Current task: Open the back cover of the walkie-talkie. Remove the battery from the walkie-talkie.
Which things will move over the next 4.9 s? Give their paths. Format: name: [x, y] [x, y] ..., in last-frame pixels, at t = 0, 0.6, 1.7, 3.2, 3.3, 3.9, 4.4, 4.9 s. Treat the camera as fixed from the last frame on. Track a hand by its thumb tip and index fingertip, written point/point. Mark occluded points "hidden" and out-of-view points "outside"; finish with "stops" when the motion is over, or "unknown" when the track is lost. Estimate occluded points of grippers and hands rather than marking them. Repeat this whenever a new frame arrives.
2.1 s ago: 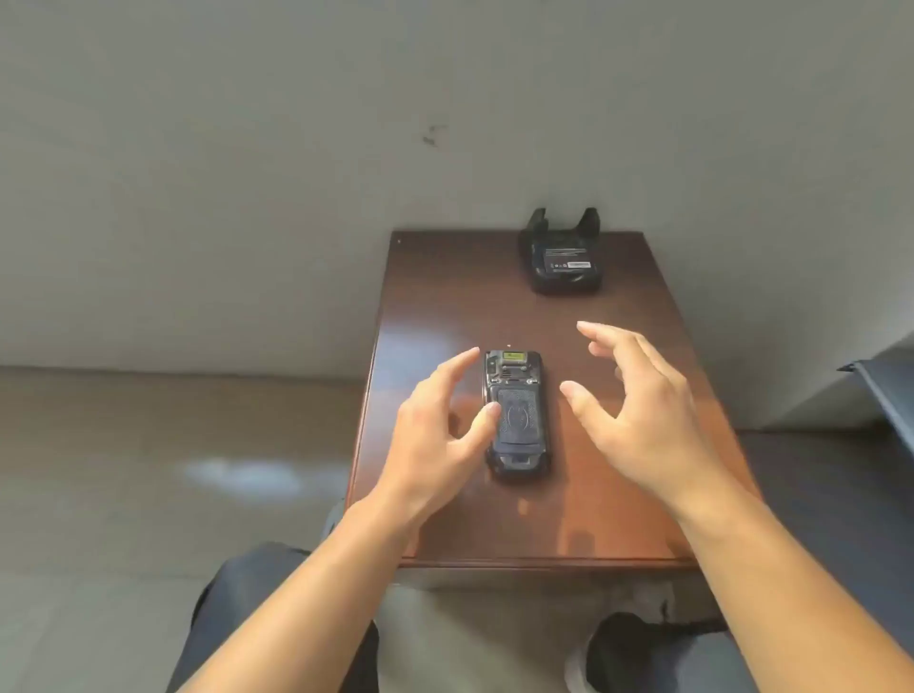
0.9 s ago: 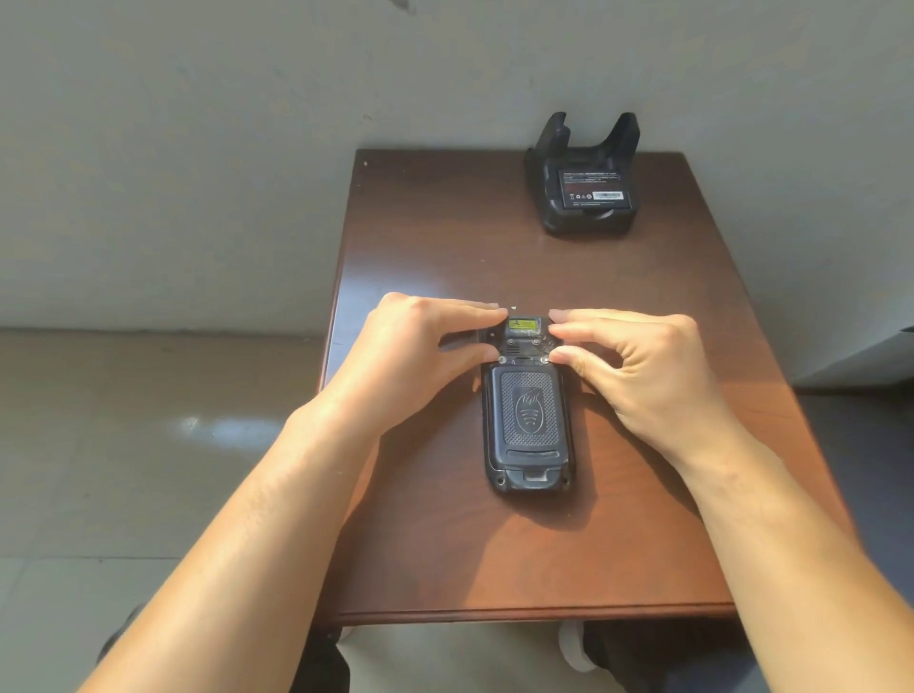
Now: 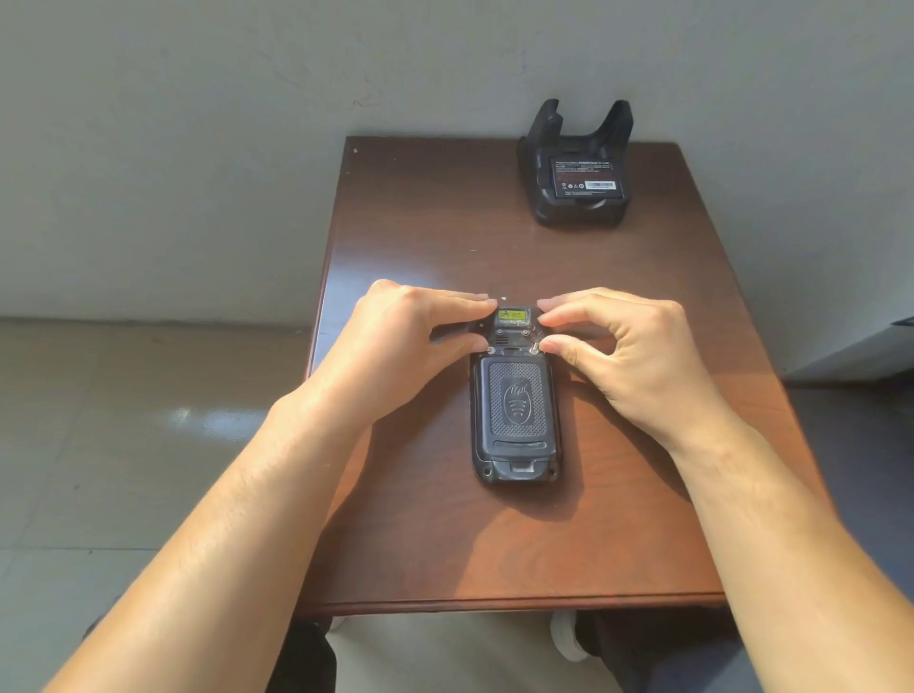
black textured back cover: [517, 404] [517, 404] [516, 402] [625, 410] [621, 409] [617, 425] hidden hidden
left hand: [480, 340]/[489, 297] [483, 333]/[484, 309] [483, 321]/[496, 301] stops
right hand: [546, 343]/[547, 321] [544, 340]/[548, 320] [514, 356]/[517, 343] [622, 359]/[613, 362] [620, 359]/[611, 362] [612, 368]/[616, 371] [487, 448]/[496, 357] [521, 450]/[499, 375]

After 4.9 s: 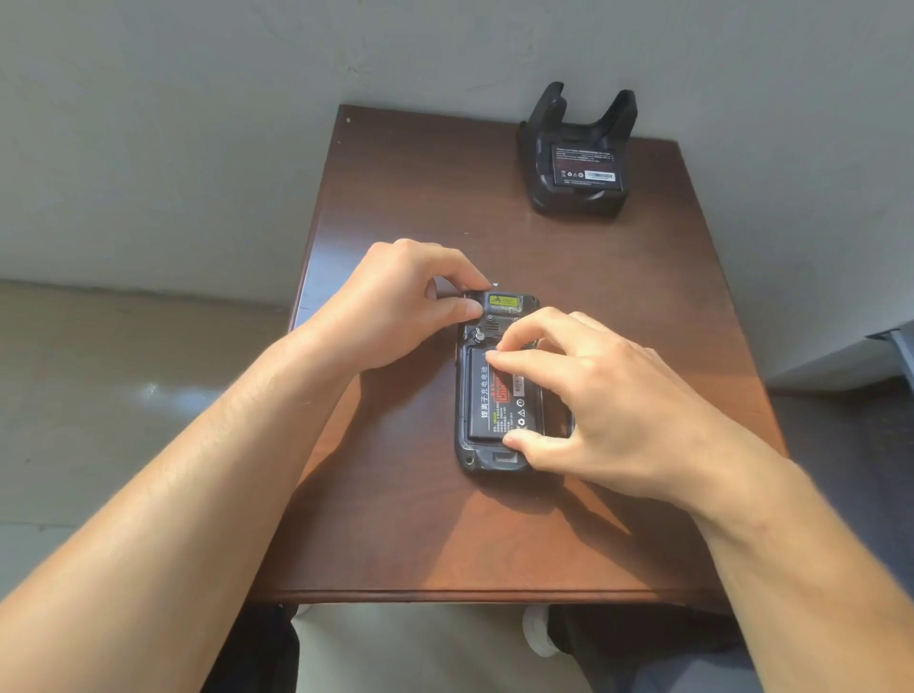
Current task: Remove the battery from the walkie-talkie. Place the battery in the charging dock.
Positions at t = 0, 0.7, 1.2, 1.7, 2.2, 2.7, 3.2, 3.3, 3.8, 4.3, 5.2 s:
black battery with bold red and white lettering: [501, 396] [501, 395] [506, 379] [513, 355] [570, 324] [606, 268] [598, 283] stops
right hand: [506, 439]/[488, 361] [506, 434]/[498, 374] [523, 383]/[487, 356] [519, 353]/[487, 327] [563, 327]/[551, 297] [634, 288]/[619, 267] [622, 319]/[604, 286] [622, 321]/[603, 287] [544, 142]/[598, 142] [553, 155]/[598, 144] [565, 148]/[582, 130]

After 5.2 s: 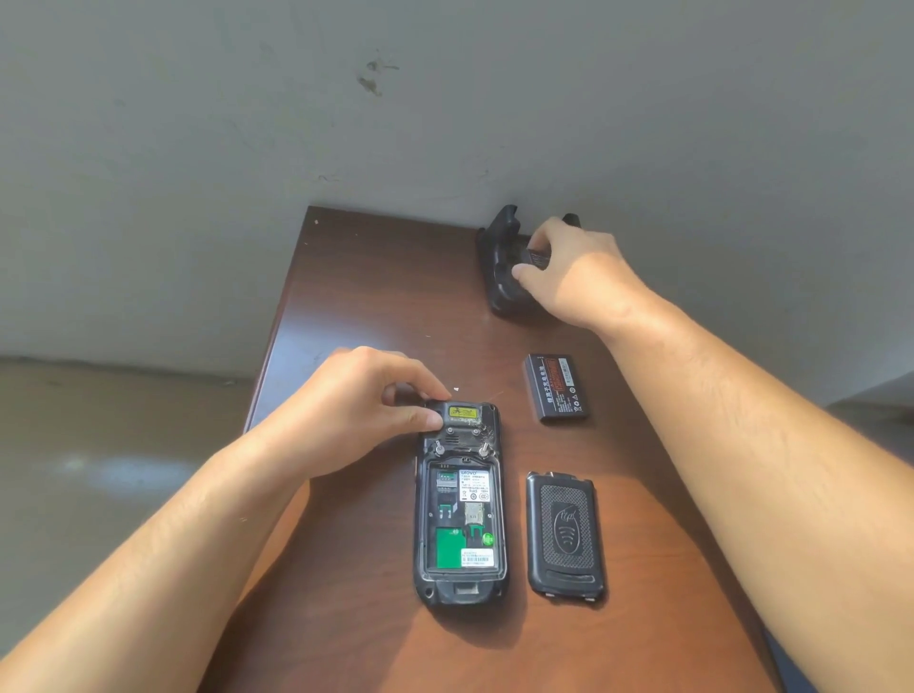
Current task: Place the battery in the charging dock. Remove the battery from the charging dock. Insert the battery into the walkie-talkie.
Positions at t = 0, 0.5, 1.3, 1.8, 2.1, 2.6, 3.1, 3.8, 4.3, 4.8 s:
black textured back cover: [564, 536] [564, 536] [564, 536] [564, 536] [564, 536] [564, 536] [564, 536] [582, 541] [578, 518] [469, 508]
black battery with red stripe and fine print: [534, 264] [538, 281] [475, 548] [465, 528] [467, 521] [465, 511] [465, 511] [462, 512] [462, 512] hidden
right hand: [519, 263]/[534, 246] [507, 305]/[517, 264] [463, 638]/[459, 522] [453, 590]/[454, 502] [481, 577]/[467, 497] [478, 558]/[459, 501] [468, 561]/[463, 474] [564, 610]/[584, 452] [595, 498]/[597, 470] [486, 483]/[482, 450]

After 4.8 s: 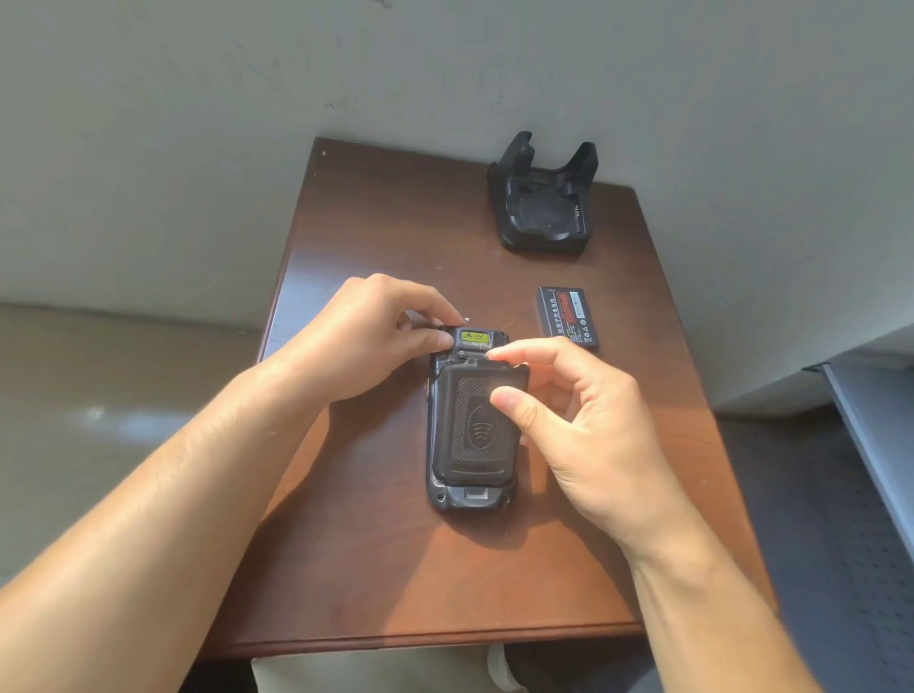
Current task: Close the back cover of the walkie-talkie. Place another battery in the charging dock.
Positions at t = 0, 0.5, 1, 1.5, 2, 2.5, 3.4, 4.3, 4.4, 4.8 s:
black battery with bold red and white lettering: [567, 317] [567, 317] [567, 317] [567, 317] [567, 317] [567, 317] [565, 306] [549, 220] [552, 213] [560, 206]
left hand: [451, 337]/[461, 326] [451, 338]/[461, 326] [459, 374]/[463, 323] [454, 402]/[465, 372] [463, 395]/[455, 371] [458, 390]/[446, 370] [460, 393]/[453, 345] [460, 390]/[453, 348] stops
right hand: [497, 397]/[494, 363] [488, 402]/[490, 356] [481, 416]/[502, 357] [480, 415]/[503, 375] [480, 417]/[511, 379] [481, 417]/[507, 382] [543, 314]/[590, 270] [564, 211]/[558, 217] [573, 218]/[570, 220] [582, 207]/[584, 210]

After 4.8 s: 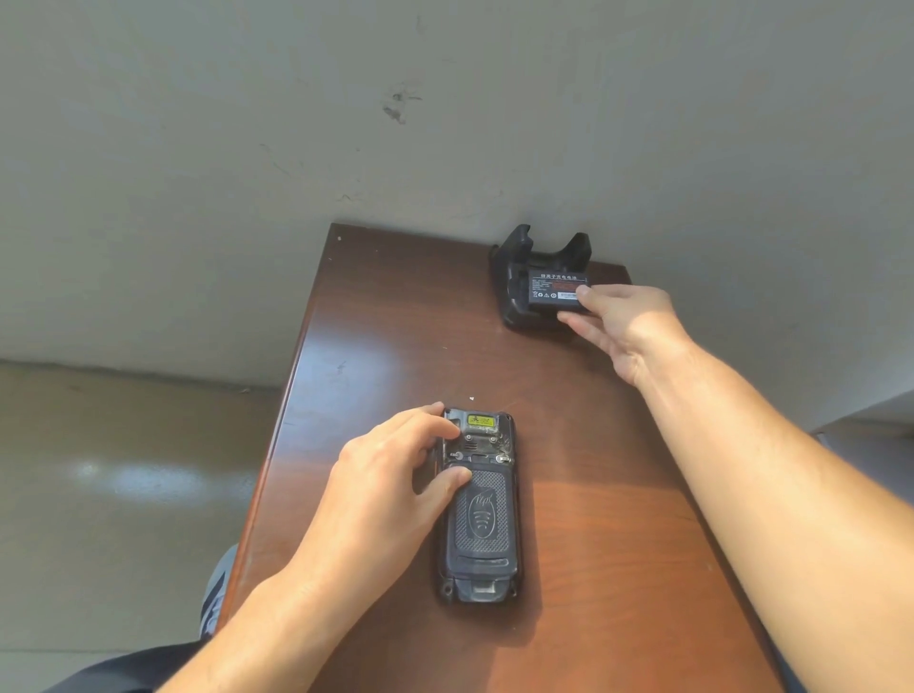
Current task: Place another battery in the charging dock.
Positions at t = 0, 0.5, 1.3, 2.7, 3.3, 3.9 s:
black battery with bold red and white lettering: [557, 290] [548, 291] [537, 277] [550, 291] stops
right hand: [577, 291]/[579, 293] [567, 292]/[576, 291] [540, 305]/[524, 252] [537, 317]/[516, 278] [541, 308]/[540, 268] [578, 338]/[555, 287]

